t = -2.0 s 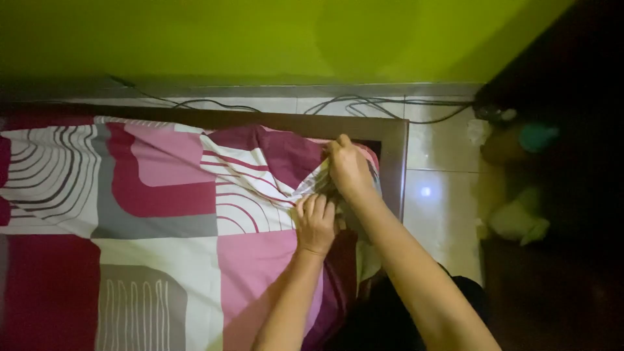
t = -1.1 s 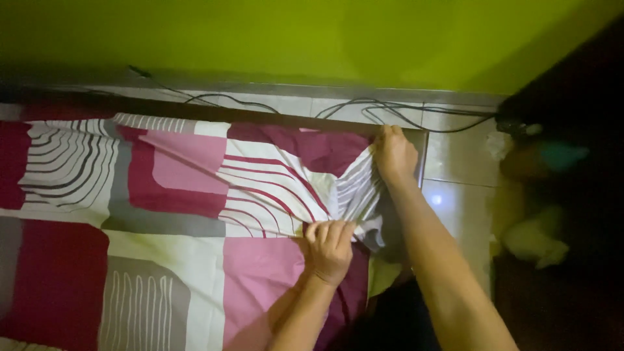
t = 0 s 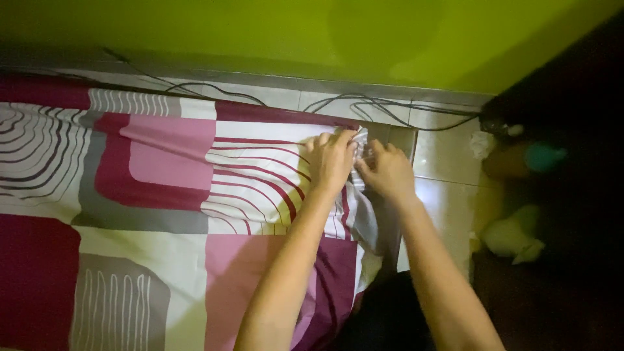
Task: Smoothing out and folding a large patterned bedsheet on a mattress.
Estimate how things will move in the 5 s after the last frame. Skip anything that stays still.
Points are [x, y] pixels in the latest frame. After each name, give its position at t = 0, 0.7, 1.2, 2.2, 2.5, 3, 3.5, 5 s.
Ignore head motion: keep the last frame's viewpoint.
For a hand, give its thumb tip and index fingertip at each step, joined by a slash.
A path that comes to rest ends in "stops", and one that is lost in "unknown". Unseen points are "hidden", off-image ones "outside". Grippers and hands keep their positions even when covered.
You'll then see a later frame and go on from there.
pink, maroon, grey and white patterned bedsheet: [154, 236] [151, 241] [147, 247] [148, 252] [151, 244] [151, 247] [150, 245] [164, 243]
left hand: [355, 147]/[353, 134] [348, 245]/[343, 198] [340, 272]/[339, 271] [338, 167]/[324, 139] [345, 166]/[338, 142] [335, 154]/[329, 141] [333, 150]/[326, 147] [342, 138]/[330, 142]
right hand: [360, 159]/[370, 150] [396, 156]/[395, 148] [375, 163]/[383, 158] [372, 179]/[384, 158] [351, 171]/[338, 148] [353, 162]/[350, 144] [353, 162]/[349, 147] [367, 204]/[370, 201]

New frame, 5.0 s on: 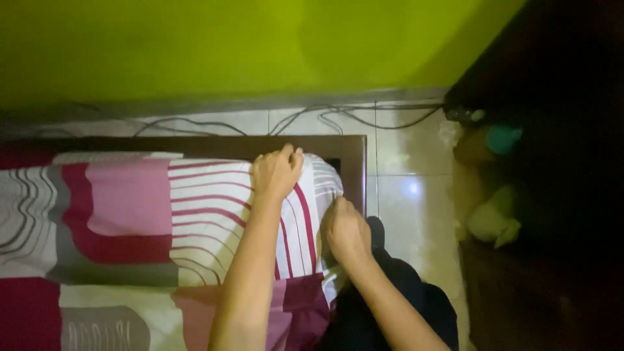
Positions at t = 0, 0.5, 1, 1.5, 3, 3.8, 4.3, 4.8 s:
pink, maroon, grey and white patterned bedsheet: [132, 285] [122, 291] [120, 292] [124, 289] [102, 311] [136, 295] [127, 303] [115, 305]
left hand: [298, 152]/[290, 158] [345, 170]/[338, 172] [291, 158]/[297, 142] [295, 167]/[290, 149] [197, 251]/[178, 227] [182, 339]/[176, 336] [166, 342]/[164, 336] [228, 283]/[207, 255]
right hand: [334, 213]/[337, 208] [354, 225]/[352, 220] [309, 191]/[302, 170] [300, 177]/[300, 152] [288, 213]/[288, 184] [257, 311]/[246, 303] outside/[229, 345] [246, 321]/[228, 294]

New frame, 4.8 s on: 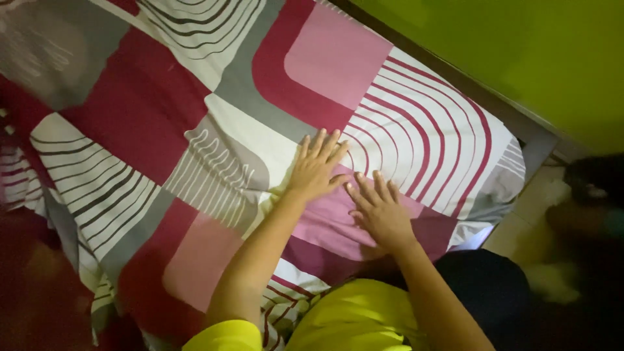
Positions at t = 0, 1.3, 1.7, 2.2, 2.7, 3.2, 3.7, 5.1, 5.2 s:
pink, maroon, grey and white patterned bedsheet: [255, 131] [259, 136] [262, 134] [263, 135] [264, 128] [268, 129] [271, 131] [291, 135] [288, 134]
left hand: [350, 177]/[348, 144] [325, 248]/[341, 220] [363, 225]/[373, 180] [359, 216]/[373, 197] [363, 218]/[368, 211] [406, 186]/[412, 154] [435, 169]/[443, 139] [478, 169]/[498, 165] [477, 172]/[495, 169]
right hand: [348, 215]/[345, 186] [356, 240]/[345, 204] [366, 257]/[360, 199] [381, 217]/[375, 207] [379, 215]/[377, 209] [410, 180]/[423, 155] [437, 165]/[452, 146] [475, 180]/[513, 165] [470, 186]/[502, 172]

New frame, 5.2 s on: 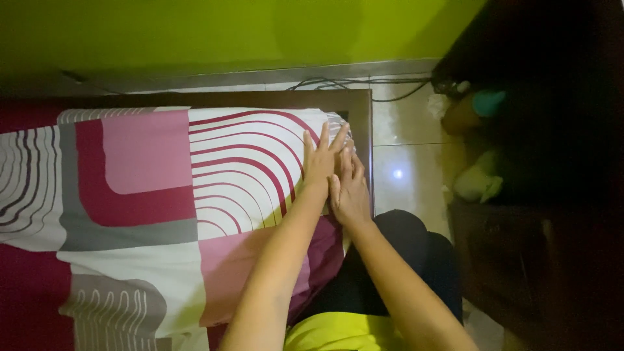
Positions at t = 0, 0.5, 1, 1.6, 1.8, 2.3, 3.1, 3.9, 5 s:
pink, maroon, grey and white patterned bedsheet: [138, 253] [136, 257] [143, 253] [161, 228] [156, 228] [131, 247] [126, 269] [138, 281] [155, 280]
left hand: [339, 155]/[352, 142] [349, 204]/[352, 182] [324, 224]/[315, 198] [318, 227]/[306, 203] [320, 229]/[307, 205] [319, 225]/[293, 205] [327, 323]/[294, 311] [347, 341]/[324, 326] outside
right hand: [333, 176]/[346, 148] [346, 177]/[350, 157] [315, 180]/[323, 152] [308, 191]/[307, 164] [310, 191]/[309, 167] [315, 190]/[309, 166] [327, 260]/[313, 242] [338, 305]/[308, 295] outside

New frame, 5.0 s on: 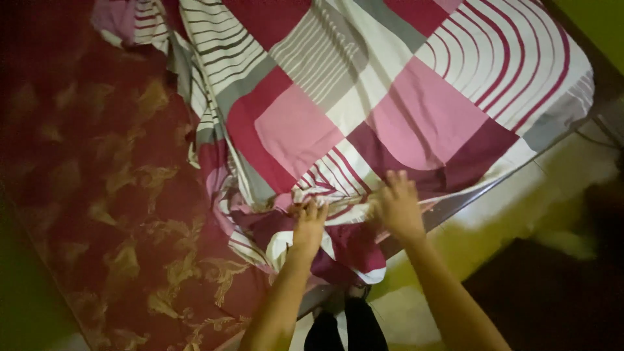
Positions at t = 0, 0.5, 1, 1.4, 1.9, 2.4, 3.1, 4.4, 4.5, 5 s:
pink, maroon, grey and white patterned bedsheet: [356, 54] [342, 45] [339, 58] [334, 58] [341, 52] [328, 59] [334, 63] [320, 74] [320, 64] [320, 52]
left hand: [320, 213]/[327, 204] [343, 229]/[336, 200] [299, 209]/[311, 191] [296, 207]/[313, 187] [323, 188]/[330, 182] [304, 199]/[323, 182] [280, 191]/[280, 188] [298, 249]/[306, 245] [295, 259]/[306, 255] [213, 331]/[228, 308]
right hand: [373, 202]/[381, 188] [345, 209]/[362, 178] [336, 208]/[369, 178] [337, 206]/[367, 179] [340, 202]/[343, 183] [330, 207]/[337, 192] [303, 207]/[306, 187] [338, 237]/[361, 223] [340, 245]/[362, 228] [256, 290]/[276, 272]

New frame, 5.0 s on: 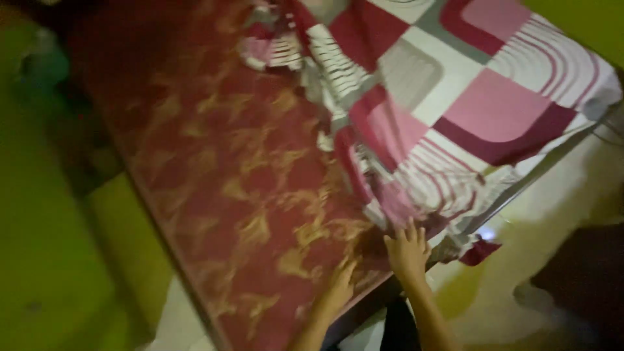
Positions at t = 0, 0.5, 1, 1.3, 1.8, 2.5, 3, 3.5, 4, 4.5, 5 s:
left hand: [348, 277]/[360, 256] [337, 312]/[346, 278] [380, 324]/[392, 294] [307, 347]/[332, 304] outside/[278, 345] outside/[258, 326] [190, 332]/[204, 314] [197, 323]/[214, 305] [163, 265]/[181, 246] [132, 214]/[147, 196] [155, 173]/[164, 148]
right hand: [385, 239]/[398, 226] [356, 277]/[358, 250] [401, 277]/[392, 259] [346, 288]/[343, 262] outside/[293, 324] [274, 332]/[272, 301] [219, 325]/[222, 302] [218, 328]/[229, 304] [190, 264]/[204, 243] [135, 210]/[151, 193] [159, 167]/[181, 150]

